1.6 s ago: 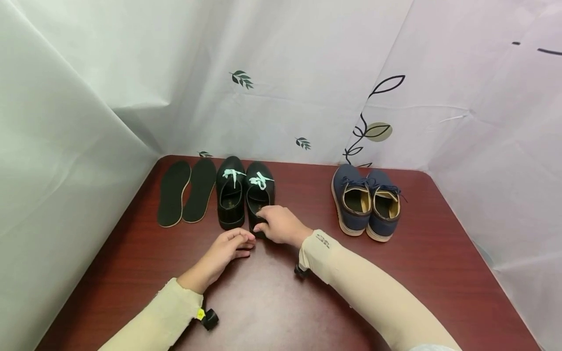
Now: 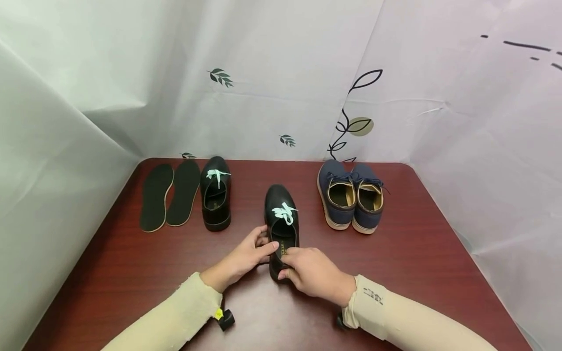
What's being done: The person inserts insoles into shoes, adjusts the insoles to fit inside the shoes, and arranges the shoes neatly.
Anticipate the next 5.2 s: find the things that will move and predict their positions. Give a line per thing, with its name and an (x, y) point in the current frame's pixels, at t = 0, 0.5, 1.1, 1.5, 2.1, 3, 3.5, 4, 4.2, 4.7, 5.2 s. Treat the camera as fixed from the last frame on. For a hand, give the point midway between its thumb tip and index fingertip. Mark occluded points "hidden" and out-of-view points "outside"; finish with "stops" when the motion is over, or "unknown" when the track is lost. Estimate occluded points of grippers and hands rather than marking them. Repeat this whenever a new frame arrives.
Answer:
left hand: (269, 236) (267, 239) (268, 240) (267, 240) (267, 240) (266, 240) (266, 239) (248, 234) (228, 218) (184, 196) (184, 211)
right hand: (278, 279) (273, 275) (269, 229) (275, 218) stops

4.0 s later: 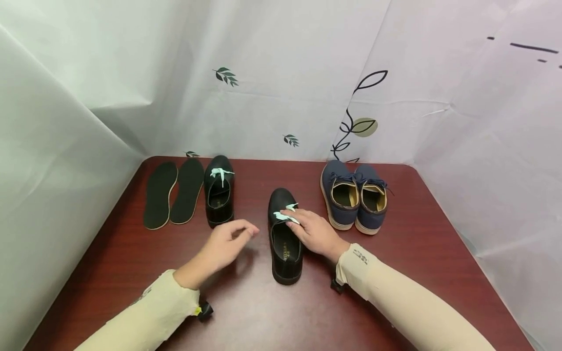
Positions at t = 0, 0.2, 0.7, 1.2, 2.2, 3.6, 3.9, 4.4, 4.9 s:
black insole with blue underside: (186, 191) (186, 191) (186, 191) (189, 189) (190, 202) (188, 217) (186, 222) (187, 227) (201, 224)
left hand: (251, 233) (232, 217) (188, 194) (187, 209) (186, 195) (180, 212) (179, 215) (176, 218) (188, 218)

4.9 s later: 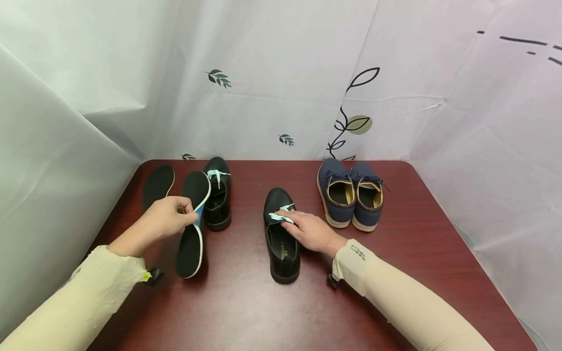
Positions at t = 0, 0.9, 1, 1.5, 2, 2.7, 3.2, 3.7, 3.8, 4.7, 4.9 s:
black insole with blue underside: (193, 225) (247, 282) (250, 285) (264, 272) (269, 261) (273, 260) (273, 271) (279, 259) (280, 258) (277, 269) (277, 259)
left hand: (184, 221) (244, 270) (249, 275) (262, 267) (267, 255) (275, 246) (277, 256) (275, 247) (276, 245) (280, 255) (278, 247)

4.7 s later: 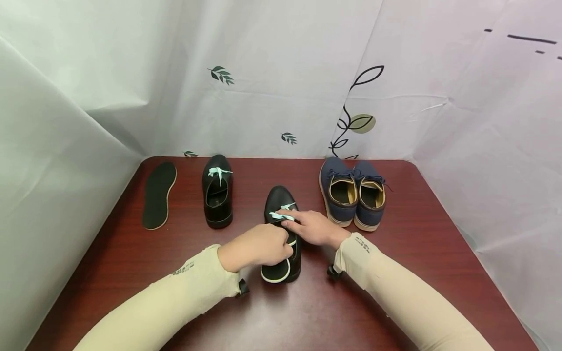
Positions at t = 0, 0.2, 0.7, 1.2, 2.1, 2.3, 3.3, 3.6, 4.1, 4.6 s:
black insole with blue underside: (278, 267) (278, 258) (288, 246) (285, 250) (285, 261) (289, 243) (287, 257) (285, 240) stops
left hand: (280, 254) (279, 245) (286, 251) (276, 254) (290, 246) (286, 254) (284, 257) (281, 263) (285, 277) (289, 277)

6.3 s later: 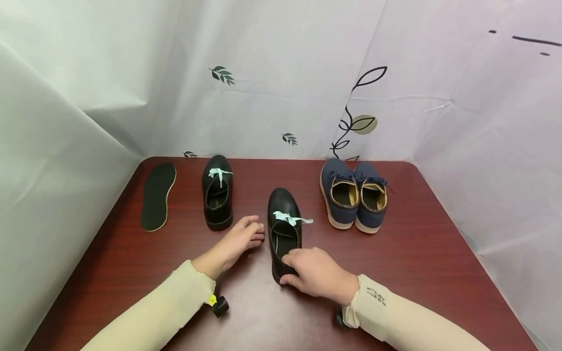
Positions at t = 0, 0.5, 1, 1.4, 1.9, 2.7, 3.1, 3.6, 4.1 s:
black leather shoe with mint laces: (284, 232) (279, 230) (271, 210) (260, 189) (252, 181) (244, 186) stops
black insole with blue underside: (284, 245) (283, 247) (275, 230) (263, 208) (254, 196) hidden hidden hidden hidden
left hand: (255, 224) (256, 221) (247, 203) (236, 182) (234, 177) (245, 207) (248, 215) (229, 243) (216, 263)
right hand: (280, 282) (282, 285) (270, 268) (255, 243) (246, 226) (238, 214) (240, 218) (231, 209) (202, 214)

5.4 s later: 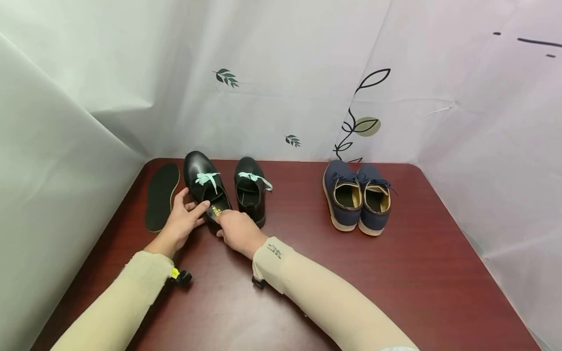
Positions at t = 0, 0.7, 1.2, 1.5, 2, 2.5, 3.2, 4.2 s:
black leather shoe with mint laces: (207, 189) (207, 193) (234, 189) (254, 194) (283, 209) (293, 220) (292, 224) (289, 229)
left hand: (189, 194) (190, 202) (214, 201) (233, 204) (262, 213) (276, 222) (276, 227) (276, 227)
right hand: (210, 232) (216, 245) (243, 254) (258, 262) (278, 275) (286, 279) (288, 275) (279, 226)

